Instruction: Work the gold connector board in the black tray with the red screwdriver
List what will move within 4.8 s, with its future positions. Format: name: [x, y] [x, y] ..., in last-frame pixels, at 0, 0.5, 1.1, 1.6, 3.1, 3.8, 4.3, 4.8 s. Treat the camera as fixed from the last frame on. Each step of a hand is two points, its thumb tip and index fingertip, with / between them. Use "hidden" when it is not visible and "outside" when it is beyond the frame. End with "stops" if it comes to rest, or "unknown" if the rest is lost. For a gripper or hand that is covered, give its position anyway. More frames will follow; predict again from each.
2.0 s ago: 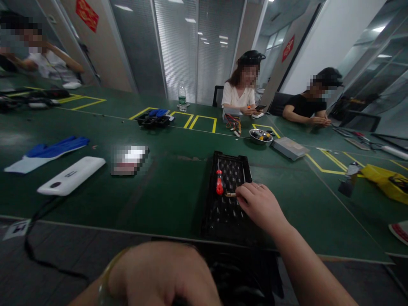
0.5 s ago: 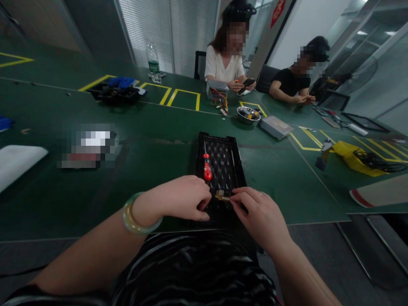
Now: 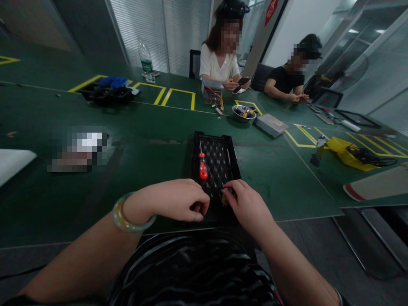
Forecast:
gold connector board: [224, 192] [222, 190] [221, 190] [220, 190] [201, 218] [201, 214] [206, 208] [208, 213]
left hand: [200, 215]/[204, 216] [201, 214]/[202, 221] [200, 213]/[198, 217] [204, 209]/[207, 212] [195, 161]/[201, 147] [196, 161]/[193, 146] [195, 159]/[191, 144] [196, 159]/[190, 144]
right hand: [227, 190]/[226, 190] [228, 190]/[221, 187] [228, 191]/[220, 187] [228, 191]/[221, 186] [208, 216]/[208, 219] [213, 215]/[210, 215] [218, 211]/[213, 209] [220, 214]/[217, 216]

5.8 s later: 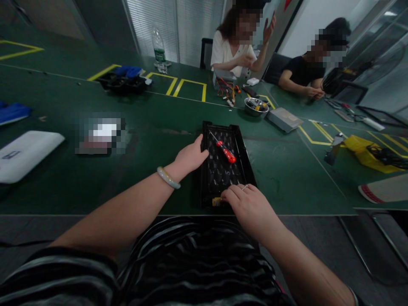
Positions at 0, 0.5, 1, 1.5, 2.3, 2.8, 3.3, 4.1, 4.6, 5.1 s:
red and black screwdriver: [226, 151] [226, 151] [226, 151] [226, 151] [240, 132] [262, 139] [259, 141] [265, 146] [254, 150] [251, 149]
black plastic tray: [225, 163] [225, 163] [219, 157] stops
left hand: [207, 150]/[202, 134] [207, 150]/[202, 134] [202, 146]/[196, 131] [203, 145]/[196, 130] [212, 166]/[208, 166] [211, 185]/[207, 184] [210, 187]/[206, 189] [211, 180]/[207, 185] [211, 183]/[207, 186] [209, 184]/[206, 186]
right hand: [229, 201]/[225, 200] [227, 200]/[224, 201] [232, 197]/[219, 192] [228, 146]/[226, 141] [237, 136]/[238, 128] [286, 134]/[265, 129] [280, 134]/[259, 134] [293, 142]/[266, 139] [279, 152]/[252, 149] [243, 168]/[245, 141]

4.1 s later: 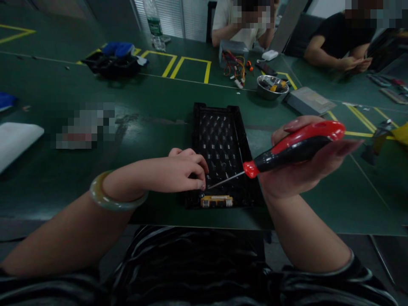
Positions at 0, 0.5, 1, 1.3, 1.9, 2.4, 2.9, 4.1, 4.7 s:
red and black screwdriver: hidden [262, 164] [256, 161] [247, 157] hidden [268, 127] [289, 127] [337, 142] hidden
left hand: [206, 185]/[201, 189] [205, 188]/[201, 190] [203, 189]/[200, 191] [203, 189]/[201, 191] [203, 190]/[199, 192] [212, 171]/[213, 166] [219, 171]/[219, 166] [232, 190]/[228, 192] [236, 189]/[230, 189]
right hand: [347, 142]/[286, 134] [320, 169]/[261, 153] [239, 190]/[248, 139] [232, 189]/[244, 133] [266, 141]/[286, 110] [254, 128]/[269, 107] [277, 120]/[283, 108] [262, 131]/[273, 111] [294, 128]/[304, 105]

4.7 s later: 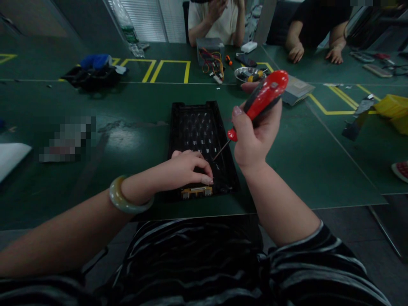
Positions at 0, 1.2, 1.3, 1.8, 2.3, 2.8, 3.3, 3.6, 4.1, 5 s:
red and black screwdriver: [255, 106] [227, 130] [224, 130] [208, 134] [208, 131] [213, 135] [240, 116] [245, 104] [233, 108] [254, 105]
left hand: [213, 179]/[210, 180] [206, 178]/[208, 182] [207, 177]/[208, 182] [206, 177]/[207, 181] [205, 179]/[205, 184] [204, 179]/[208, 182] [205, 182]/[207, 185] [206, 183]/[208, 184] [202, 161]/[205, 160] [209, 175]/[208, 175]
right hand: [237, 111]/[247, 88] [213, 143]/[219, 117] [207, 146]/[214, 116] [205, 157]/[196, 125] [199, 163]/[194, 111] [194, 180]/[202, 116] [237, 124]/[224, 120] [235, 108]/[240, 101] [220, 112]/[227, 107] [243, 107]/[240, 108]

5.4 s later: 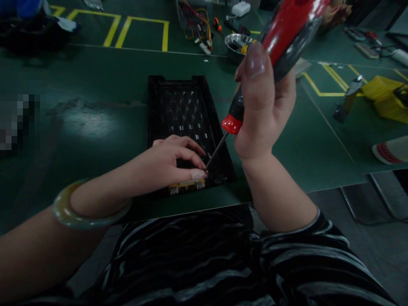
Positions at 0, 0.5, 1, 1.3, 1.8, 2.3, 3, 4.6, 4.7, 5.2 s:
red and black screwdriver: [265, 59] [245, 70] [273, 73] [272, 80] [278, 82] [264, 86] [270, 86] hidden [228, 79] [231, 76]
right hand: [251, 57]/[239, 73] [218, 68]/[228, 85] [254, 66]/[249, 81] [236, 102]/[233, 104] [237, 94]/[253, 102] [233, 121]/[231, 117] [238, 108]/[243, 124] unknown

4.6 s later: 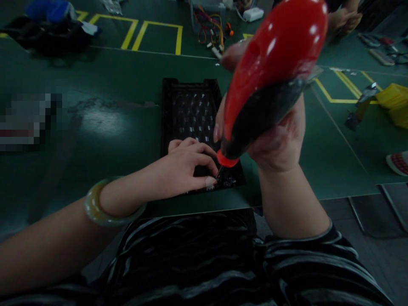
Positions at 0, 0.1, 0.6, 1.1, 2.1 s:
red and black screwdriver: hidden [257, 93] [259, 90] [301, 62] [205, 122]
left hand: [217, 181]/[214, 178] [217, 181]/[214, 178] [216, 181]/[217, 176] [217, 181]/[217, 178] [177, 106]/[193, 116]

